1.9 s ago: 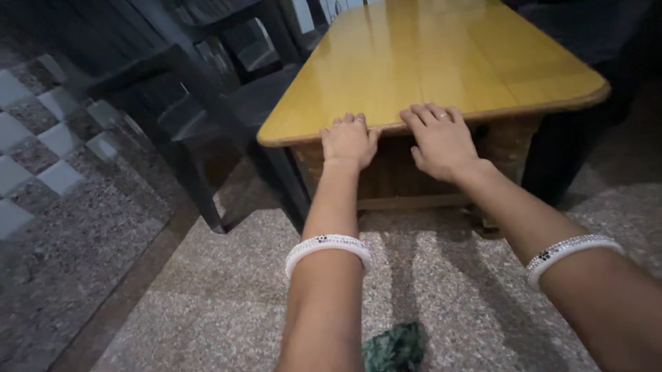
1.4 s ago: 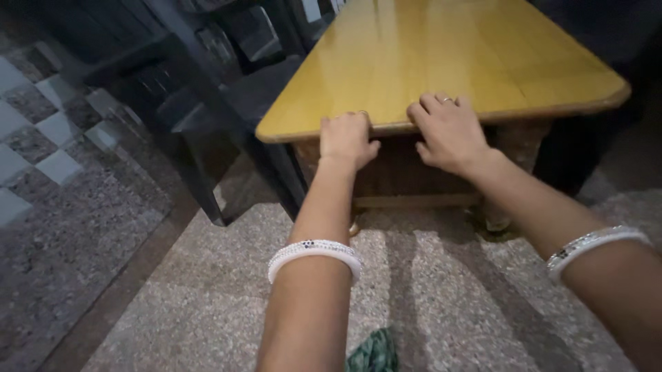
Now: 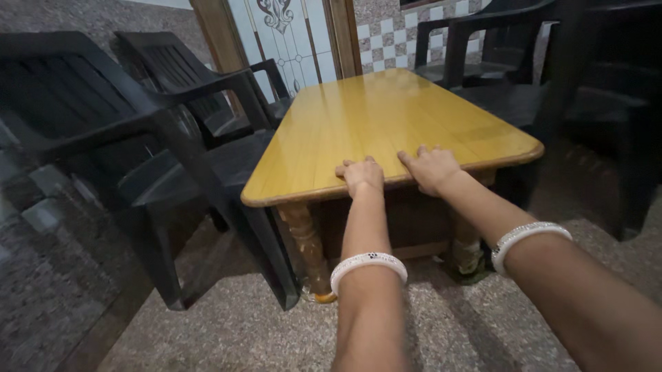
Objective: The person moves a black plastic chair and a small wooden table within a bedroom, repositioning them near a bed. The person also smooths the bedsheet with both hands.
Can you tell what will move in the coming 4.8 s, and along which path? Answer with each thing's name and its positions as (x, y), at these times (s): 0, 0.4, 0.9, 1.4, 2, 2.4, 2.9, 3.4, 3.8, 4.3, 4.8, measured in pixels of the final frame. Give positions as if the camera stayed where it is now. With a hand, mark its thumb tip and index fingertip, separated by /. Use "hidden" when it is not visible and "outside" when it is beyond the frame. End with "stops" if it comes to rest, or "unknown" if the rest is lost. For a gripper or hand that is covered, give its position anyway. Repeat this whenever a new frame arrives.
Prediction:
small yellow wooden table: (378, 134) (380, 135) (380, 138) (381, 140) (390, 145) (390, 142) (388, 148) (383, 153) (403, 157) (389, 162) (402, 156)
left hand: (372, 169)/(365, 164) (370, 170)/(365, 164) (368, 172)/(363, 169) (371, 175)/(364, 172) (383, 216)/(369, 193) (384, 187)/(376, 186) (381, 197)/(373, 194) (379, 200)/(368, 195) (409, 216)/(390, 214) (380, 245)/(351, 232) (408, 216)/(372, 206)
right hand: (423, 184)/(402, 152) (423, 185)/(405, 154) (421, 184)/(402, 158) (426, 192)/(406, 162) (423, 223)/(424, 180) (427, 194)/(426, 178) (426, 199)/(425, 186) (427, 205)/(425, 190) (442, 236)/(445, 212) (448, 215)/(437, 183) (444, 212)/(430, 189)

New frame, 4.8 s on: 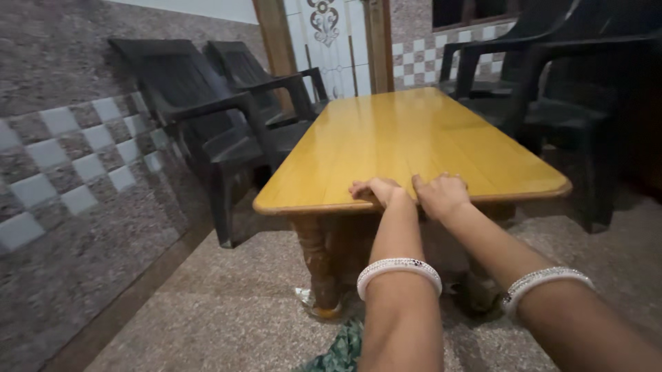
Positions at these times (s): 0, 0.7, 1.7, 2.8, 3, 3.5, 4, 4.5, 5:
small yellow wooden table: (398, 151) (400, 156) (389, 161) (414, 170) (416, 171) (404, 165) (414, 159) (422, 150) (411, 158)
left hand: (400, 199)/(372, 190) (384, 208)/(368, 194) (400, 192)/(383, 187) (394, 216)/(381, 207) (400, 220)/(380, 213) (386, 172)/(368, 167) (329, 172)/(307, 161) (323, 175)/(312, 177) (276, 191)/(263, 205)
right hand: (428, 196)/(419, 178) (425, 200)/(422, 189) (439, 197)/(423, 175) (444, 212)/(437, 199) (444, 213)/(439, 201) (401, 205)/(417, 190) (337, 181)/(324, 161) (331, 175)/(331, 173) (331, 178)/(326, 173)

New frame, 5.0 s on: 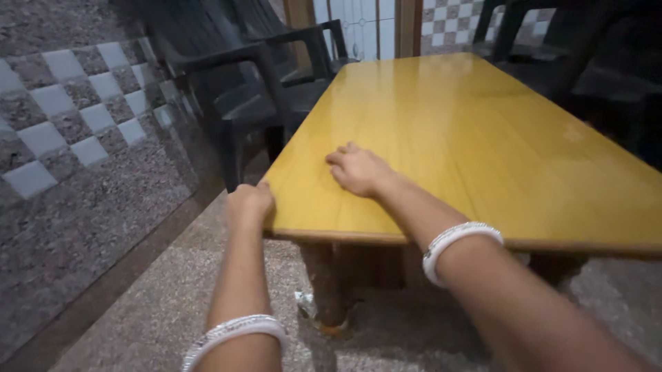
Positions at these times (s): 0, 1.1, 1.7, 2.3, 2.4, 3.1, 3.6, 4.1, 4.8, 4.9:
small yellow wooden table: (440, 150) (439, 143) (448, 142) (442, 143) (447, 141) (443, 148) (437, 143) (444, 145) (425, 136) (432, 137)
left hand: (263, 178)/(247, 193) (274, 170)/(263, 186) (274, 166)/(259, 182) (270, 173)/(259, 184) (275, 179)/(258, 183) (326, 180)/(293, 174) (318, 178)/(286, 178) (317, 180)/(289, 178) (356, 208)/(355, 171) (358, 199)/(359, 172)
right hand: (333, 168)/(329, 160) (341, 228)/(298, 182) (333, 229)/(297, 179) (310, 239)/(287, 186) (306, 249)/(288, 192) (434, 239)/(418, 193) (436, 236)/(419, 191) (429, 234)/(418, 190) (456, 219)/(431, 182) (459, 222)/(434, 186)

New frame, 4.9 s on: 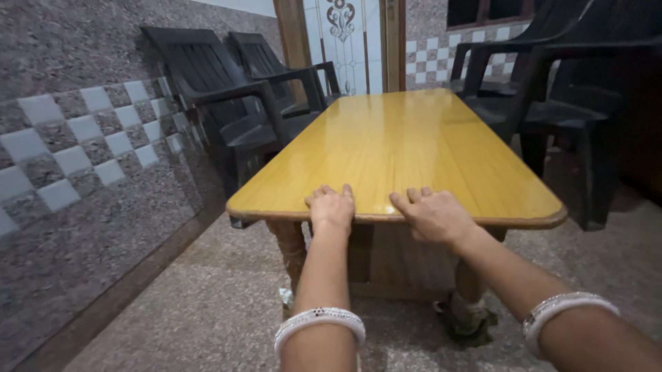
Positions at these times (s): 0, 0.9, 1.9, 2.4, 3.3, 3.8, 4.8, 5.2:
small yellow wooden table: (395, 157) (399, 157) (402, 160) (403, 160) (397, 154) (393, 152) (394, 135) (394, 146)
left hand: (340, 209)/(341, 187) (341, 204)/(343, 189) (348, 211)/(353, 196) (352, 208)/(354, 195) (346, 221)/(365, 184) (350, 215)/(366, 182) (356, 188)/(368, 157) (377, 176)/(375, 171)
right hand: (416, 223)/(395, 195) (420, 223)/(398, 196) (431, 231)/(405, 201) (434, 231)/(406, 201) (430, 226)/(411, 196) (425, 214)/(403, 189) (391, 188)/(399, 158) (386, 175)/(398, 167)

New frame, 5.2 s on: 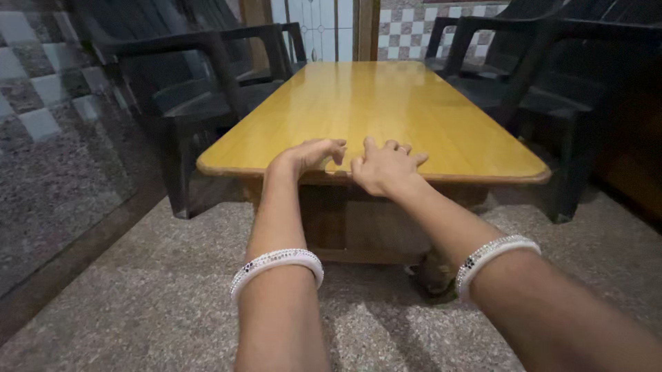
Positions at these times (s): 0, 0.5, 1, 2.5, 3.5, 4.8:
small yellow wooden table: (368, 122) (366, 105) (387, 106) (368, 81) (366, 77) (361, 68)
left hand: (347, 162)/(344, 152) (345, 155)/(328, 136) (331, 169)/(313, 149) (330, 122)/(321, 120) (337, 110)/(327, 110) (354, 106)/(344, 98)
right hand: (359, 161)/(373, 149) (358, 188)/(372, 147) (384, 189)/(374, 153) (359, 128)/(376, 129) (362, 116)/(379, 116) (362, 122)/(380, 97)

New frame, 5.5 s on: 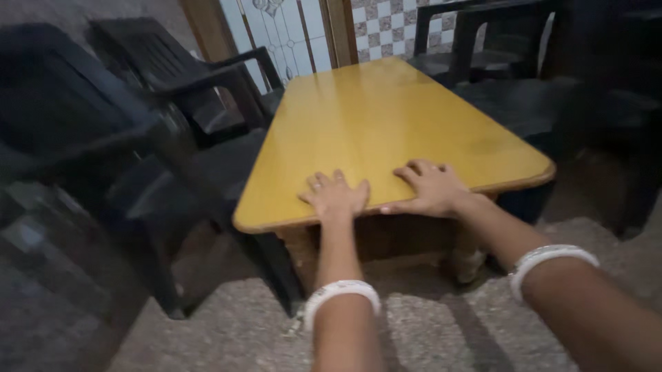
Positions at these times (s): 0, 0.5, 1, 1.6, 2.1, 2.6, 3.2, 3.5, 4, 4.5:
small yellow wooden table: (372, 134) (399, 130) (400, 145) (379, 139) (384, 141) (387, 145) (388, 142) (383, 143) (392, 130) (391, 122)
left hand: (364, 184)/(334, 170) (368, 182)/(341, 171) (345, 182)/(337, 190) (340, 179)/(335, 187) (338, 179)/(333, 186) (336, 176)/(327, 174) (349, 178)/(334, 167) (355, 175)/(338, 164) (352, 177)/(334, 169) (380, 146)/(376, 139)
right hand: (388, 213)/(399, 170) (399, 201)/(408, 168) (396, 215)/(418, 181) (351, 210)/(358, 192) (347, 213)/(358, 192) (335, 220)/(345, 182) (356, 215)/(350, 172) (369, 208)/(356, 169) (368, 210)/(353, 166) (455, 157)/(444, 120)

